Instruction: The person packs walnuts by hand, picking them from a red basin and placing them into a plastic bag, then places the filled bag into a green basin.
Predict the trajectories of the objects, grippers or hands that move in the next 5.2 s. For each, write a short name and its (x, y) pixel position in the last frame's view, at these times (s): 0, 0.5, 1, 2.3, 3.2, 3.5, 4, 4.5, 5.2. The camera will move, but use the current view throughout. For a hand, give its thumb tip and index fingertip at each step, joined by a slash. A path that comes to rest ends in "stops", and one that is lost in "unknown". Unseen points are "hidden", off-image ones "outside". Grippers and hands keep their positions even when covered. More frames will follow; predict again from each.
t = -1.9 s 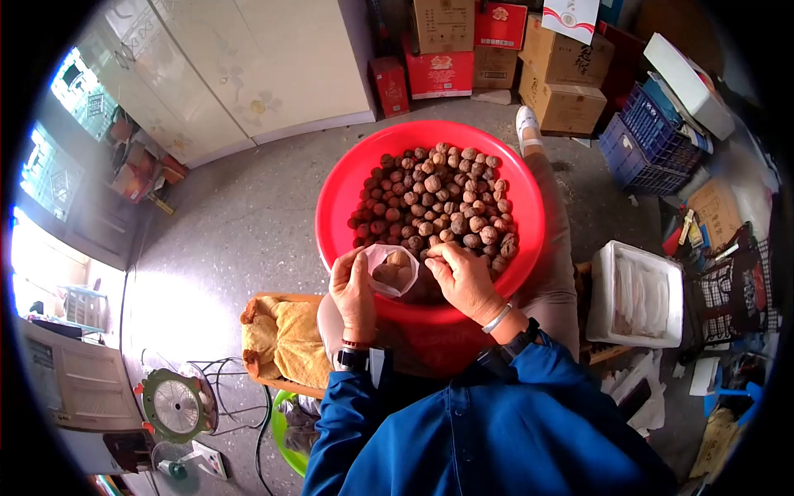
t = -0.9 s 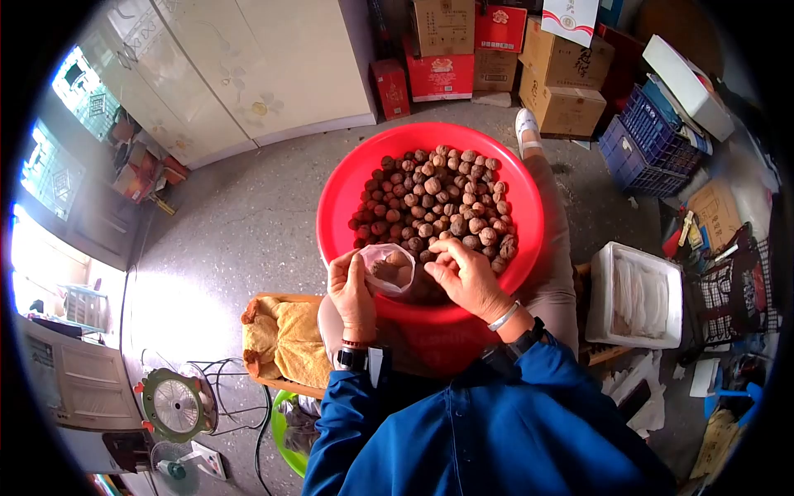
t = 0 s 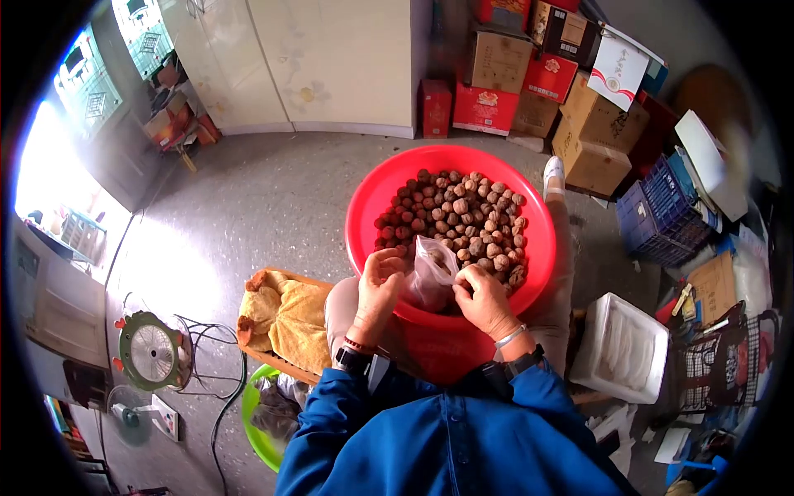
clear plastic bag: (431, 275) (431, 280) (430, 291) (233, 437) (336, 459) (337, 450) (335, 456) (325, 463) (319, 458)
left hand: (400, 270)/(398, 249) (419, 267)/(420, 244) (423, 284)/(424, 258) (214, 434)/(218, 440) (312, 455)/(315, 459) (317, 443)/(313, 442) (313, 458)/(311, 462) (307, 468)/(306, 471) (335, 450)/(305, 451)
right hand: (458, 283)/(461, 278) (464, 275)/(465, 270) (459, 278)/(459, 278) (447, 292)/(450, 288) stops

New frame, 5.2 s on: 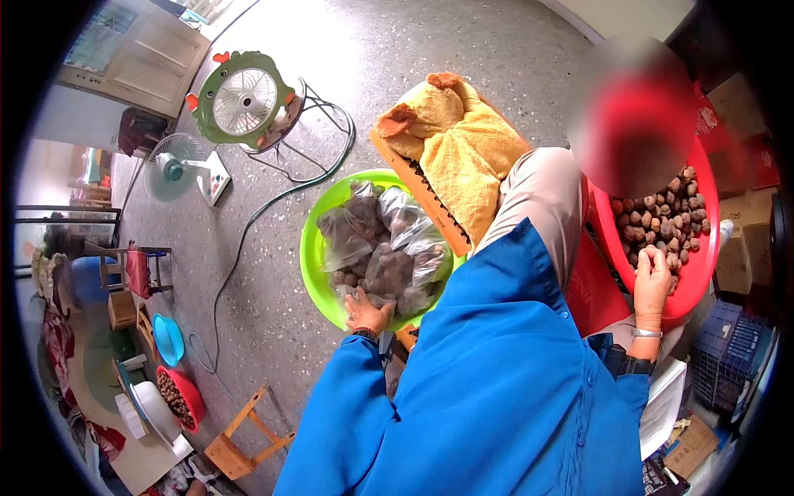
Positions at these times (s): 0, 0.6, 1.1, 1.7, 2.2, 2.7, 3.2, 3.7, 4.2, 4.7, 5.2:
clear plastic bag: hidden hidden hidden (659, 415) (675, 418) (737, 273) (683, 182) (667, 167) (674, 175) (669, 171) (688, 176)
walnut: hidden hidden hidden hidden hidden hidden hidden hidden (697, 188) (676, 182) hidden
left hand: (392, 303)/(357, 284) (375, 297)/(362, 291) (527, 152)/(513, 165) (661, 195)/(655, 203) (660, 203)/(650, 211) (682, 237)/(674, 230) (651, 168)/(650, 168) (650, 150)/(657, 139) (650, 151)/(657, 139) (653, 158)/(658, 146) (670, 184)/(681, 160)
right hand: (644, 252)/(644, 253) (649, 253)/(650, 255) (656, 274)/(658, 277) (662, 421)/(662, 426) (678, 422)/(677, 424) (717, 277)/(717, 282) (695, 201)/(694, 200) (644, 209)/(645, 197) (695, 188)/(700, 183) (670, 185)/(684, 176) (686, 189)/(696, 170)

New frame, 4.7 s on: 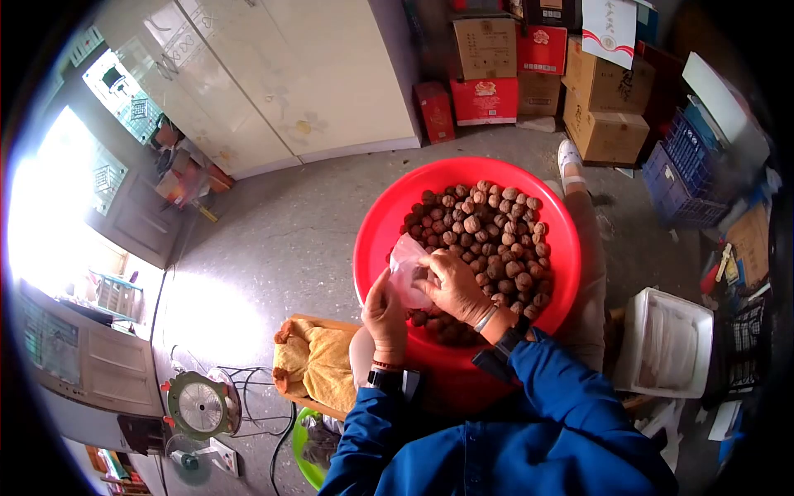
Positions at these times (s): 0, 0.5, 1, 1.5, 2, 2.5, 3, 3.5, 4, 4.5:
clear plastic bag: (411, 272) (423, 256) (410, 268) (409, 281) (410, 287) (424, 294) (426, 302) (430, 297) stops
left hand: (391, 281)/(389, 266) (413, 286)/(398, 264) (425, 285)/(404, 277) (394, 284)/(387, 273) (390, 286)/(387, 270) (407, 289)/(407, 275) stops
right hand: (420, 281)/(420, 261) (436, 262)/(427, 239) (421, 287)/(409, 262) (484, 266)/(483, 256) (499, 270)/(494, 260) (432, 308)/(432, 288) (437, 310)/(432, 286) (523, 279)/(531, 271) (460, 295)/(466, 278) (510, 273)/(503, 257)

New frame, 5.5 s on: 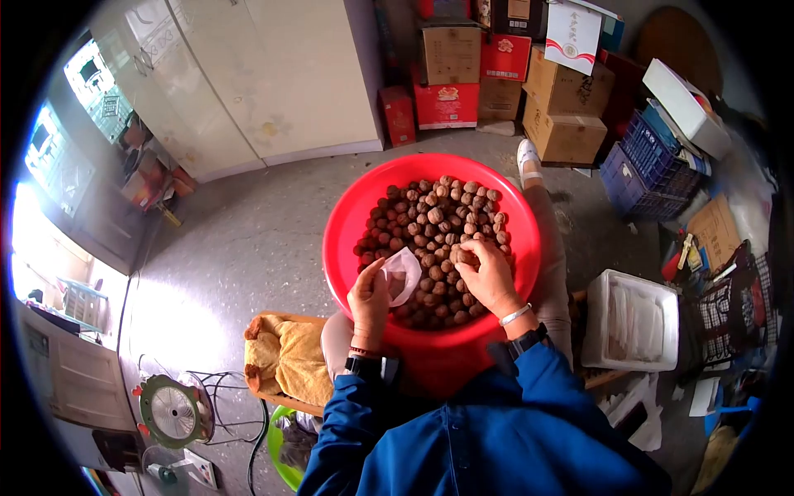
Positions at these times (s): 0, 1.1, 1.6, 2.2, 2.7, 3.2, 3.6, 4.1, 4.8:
walnut: (464, 257) (401, 285) (402, 286) (402, 286) hidden hidden hidden hidden hidden
right hand: (461, 261)/(465, 243) (466, 280)/(463, 271) (472, 276)/(470, 264) (420, 273)/(421, 256) (472, 273)/(470, 262) (476, 274)/(469, 263) (463, 265)/(469, 253) (426, 277)/(430, 259) (494, 289)/(492, 285)

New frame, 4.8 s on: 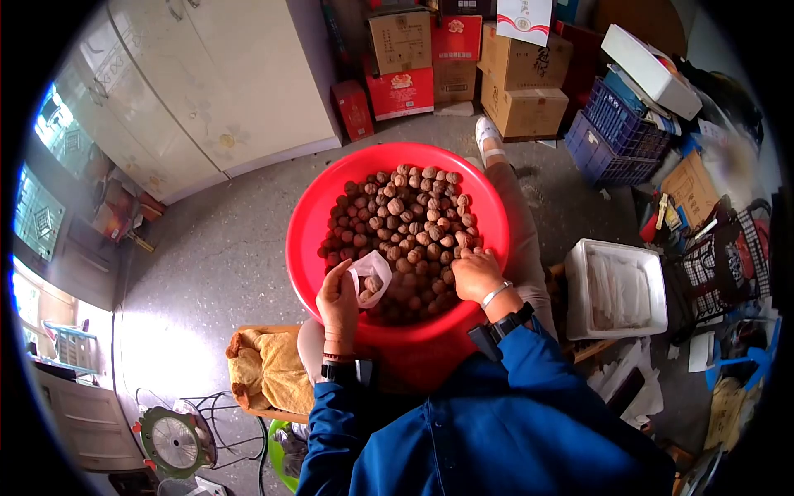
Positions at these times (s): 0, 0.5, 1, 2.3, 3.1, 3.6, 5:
right hand: (464, 274)/(462, 270) (452, 285)/(455, 275) (399, 257)/(408, 234) (392, 274)/(395, 262) (465, 244)/(462, 237) (419, 283)/(419, 277) (401, 273)/(398, 258)

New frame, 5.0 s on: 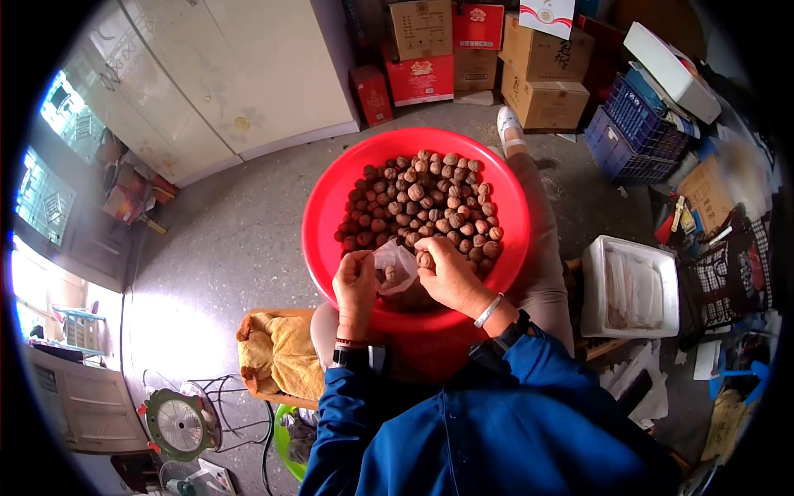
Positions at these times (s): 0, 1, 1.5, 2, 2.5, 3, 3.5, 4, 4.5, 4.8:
clear plastic bag: (395, 269) (392, 270) (394, 272) (397, 272) (391, 271) (391, 272) (389, 272) (390, 272) (369, 265) (379, 268)
walnut: hidden hidden hidden hidden (454, 251) (407, 264) hidden hidden hidden hidden
left hand: (369, 251)/(370, 250) (370, 255)/(372, 255) (375, 255)/(376, 251) (383, 258)/(381, 255) (366, 254)/(370, 252) (367, 253)/(371, 250) (365, 252)/(369, 250) (362, 252)/(366, 249) (340, 258)/(343, 257) (349, 257)/(352, 257)
right hand: (421, 260)/(418, 245) (477, 239)/(473, 229) (467, 246)/(466, 244) (472, 265)/(469, 262) (450, 254)/(457, 244) (400, 273)/(407, 257) (406, 270)/(409, 244) (408, 274)/(420, 274) (384, 248)/(391, 247) (408, 257)/(420, 262)

